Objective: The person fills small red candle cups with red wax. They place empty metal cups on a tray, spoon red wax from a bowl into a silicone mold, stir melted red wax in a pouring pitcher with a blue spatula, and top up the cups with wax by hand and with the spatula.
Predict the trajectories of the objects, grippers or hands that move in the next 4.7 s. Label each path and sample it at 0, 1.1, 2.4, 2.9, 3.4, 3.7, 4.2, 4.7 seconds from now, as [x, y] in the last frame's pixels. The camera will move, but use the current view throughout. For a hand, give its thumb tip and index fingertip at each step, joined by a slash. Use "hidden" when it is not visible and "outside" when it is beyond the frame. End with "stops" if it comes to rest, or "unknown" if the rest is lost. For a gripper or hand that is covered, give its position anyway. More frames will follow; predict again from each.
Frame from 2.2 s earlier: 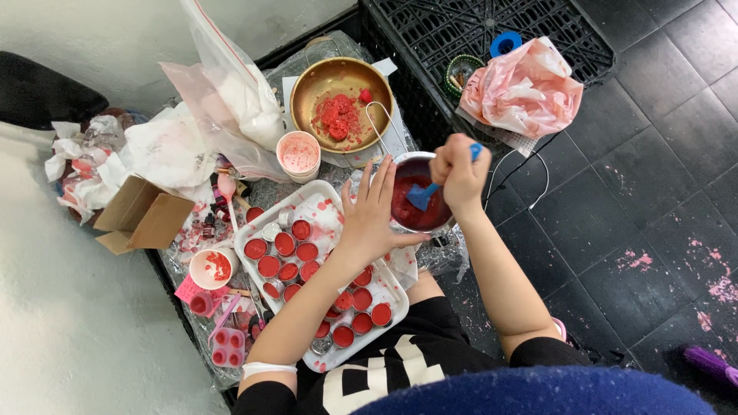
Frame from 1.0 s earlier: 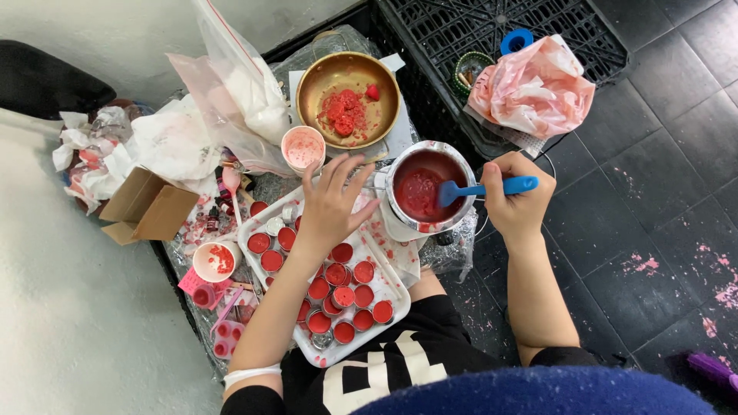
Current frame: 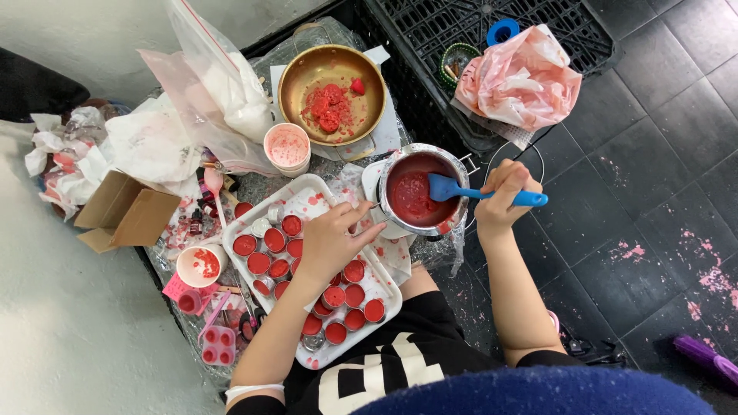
blue silicone spatula: [484, 194] [465, 177] [484, 201] [486, 203] [502, 208] [471, 216] [461, 223] [474, 211]
left hand: [382, 229]/[370, 205] [378, 219]/[369, 194] [385, 239]/[368, 231] [397, 248]/[377, 250] [395, 248]/[377, 249] [396, 246]/[375, 248] [392, 246]/[371, 248] [388, 247]/[372, 248]
right hand: [524, 168]/[497, 191] [500, 138]/[479, 166] [521, 177]/[493, 195] [492, 211]/[495, 203] [528, 222]/[518, 212] [477, 222]/[477, 225] [476, 227]/[473, 242] [494, 212]/[481, 226]

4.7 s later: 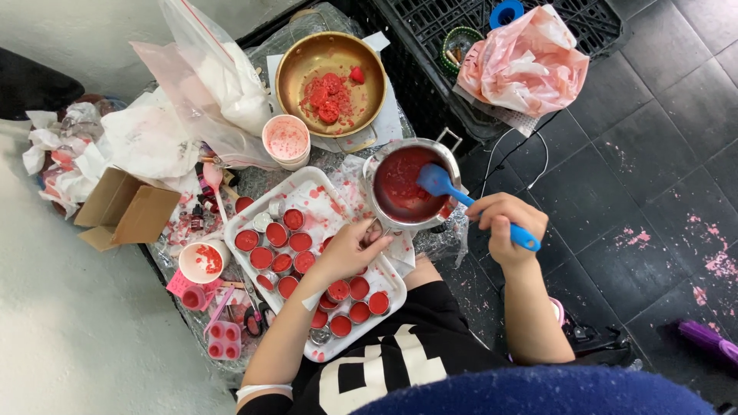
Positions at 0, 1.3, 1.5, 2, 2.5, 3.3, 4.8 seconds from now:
blue silicone spatula: [476, 207] [441, 192] [451, 176] [482, 193] [479, 191] [475, 198] [395, 240]
left hand: [389, 243]/[373, 244] [395, 244]/[381, 243] [394, 242]/[376, 239] [356, 231]/[326, 197] [329, 231]/[322, 214] [427, 228]/[425, 212] [200, 316]/[200, 313]
right hand: [497, 208]/[483, 222] [420, 177]/[433, 187] [449, 151]/[449, 177] [508, 177]/[494, 195] [503, 174]/[489, 191] [495, 189]/[478, 200] [426, 270]/[411, 250]

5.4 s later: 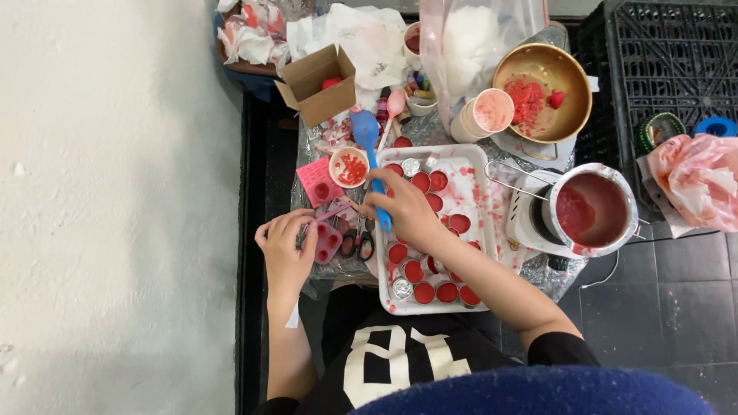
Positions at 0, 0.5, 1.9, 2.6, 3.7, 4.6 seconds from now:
blue silicone spatula: [374, 168] [369, 137] stops
paper cup with red wax bits: [349, 167] [349, 167] [349, 167] [349, 167] [358, 167] [293, 148]
left hand: [315, 225]/[312, 223] [310, 225]/[307, 224] [345, 238]/[323, 225] [330, 255]/[314, 226] [363, 192]/[354, 172] [311, 171]/[295, 170]
right hand: [361, 212]/[370, 202] [357, 173]/[362, 160] [385, 235]/[373, 227] [394, 238]/[388, 232] [381, 206]/[373, 182] [388, 194]/[375, 175]

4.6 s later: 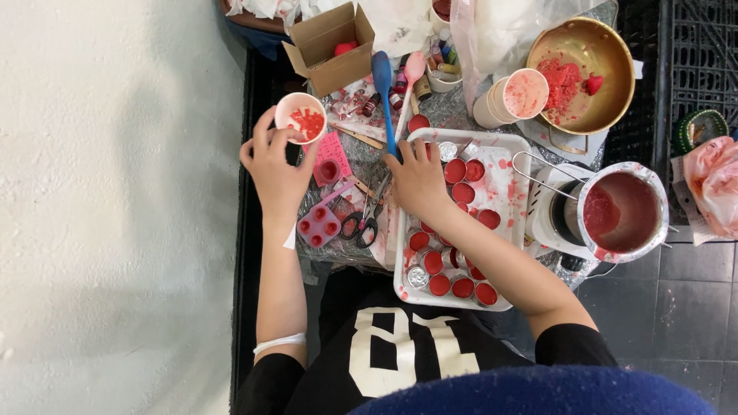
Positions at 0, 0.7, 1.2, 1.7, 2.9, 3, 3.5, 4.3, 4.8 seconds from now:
paper cup with red wax bits: [301, 119] [291, 136] [307, 144] [310, 143] [352, 126] [353, 119] stops
left hand: [318, 146]/[301, 143] [306, 160]/[287, 157] [321, 165]/[304, 161] [322, 163]/[308, 158] [361, 161]/[344, 119] [368, 177]/[356, 136] [378, 191]/[366, 183] [311, 80]/[309, 78] [309, 65]/[307, 63]
right hand: [398, 178]/[386, 156] [382, 180]/[378, 148] [347, 158]/[348, 146] [349, 170]/[352, 163] [406, 161]/[391, 143] [399, 162]/[386, 138] [397, 167]/[404, 153] [373, 142]/[377, 126] [370, 118]/[372, 98]

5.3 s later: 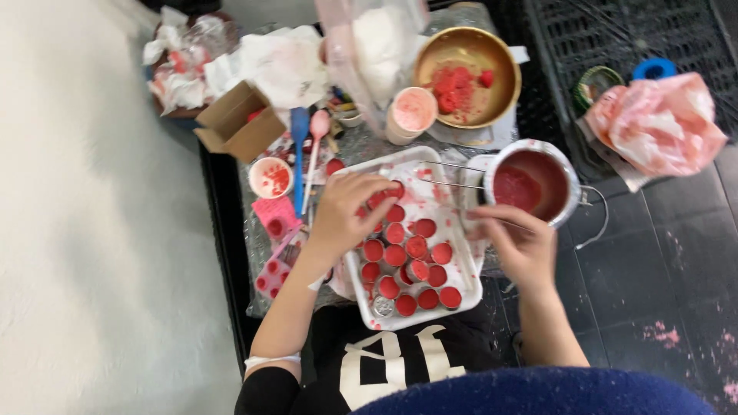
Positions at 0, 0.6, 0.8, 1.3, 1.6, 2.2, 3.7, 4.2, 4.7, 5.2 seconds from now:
steel wax melting pot with wire handle: [532, 186] [553, 191] [544, 195] [534, 193] stops
small metal scraping tool: [505, 224] [572, 238] [575, 238] [572, 234] [575, 235] [575, 231] [583, 222] [589, 202] [590, 191] [571, 208]
left hand: [392, 200]/[390, 187] [484, 233]/[475, 206] [479, 244]/[464, 218] [493, 235]/[470, 224] stops
right hand: [488, 221]/[477, 211] [579, 247]/[581, 242] [581, 244]/[586, 232] [577, 241]/[573, 239] [580, 244]/[576, 248] [580, 241]/[579, 243] [572, 215]/[575, 212] [594, 202]/[587, 205] [584, 194]/[590, 182] [590, 222]/[571, 208]

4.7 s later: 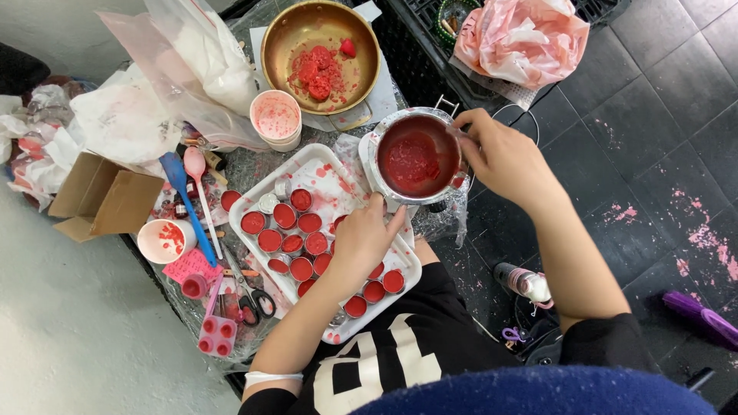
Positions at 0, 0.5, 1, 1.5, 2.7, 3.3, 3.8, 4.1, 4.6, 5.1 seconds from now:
small metal scraping tool: [464, 135] [458, 156] [453, 175] [464, 160] [473, 176] [471, 179] [470, 179] [467, 178] [462, 181] [455, 144]
right hand: [458, 140]/[460, 125] [479, 163]/[459, 155] [467, 179]/[452, 173] [443, 160]/[454, 160] [480, 181]/[477, 173] [474, 186]/[477, 190] [472, 187]/[473, 188] [470, 186]/[470, 186] [461, 187]/[459, 187] [444, 150]/[459, 149]

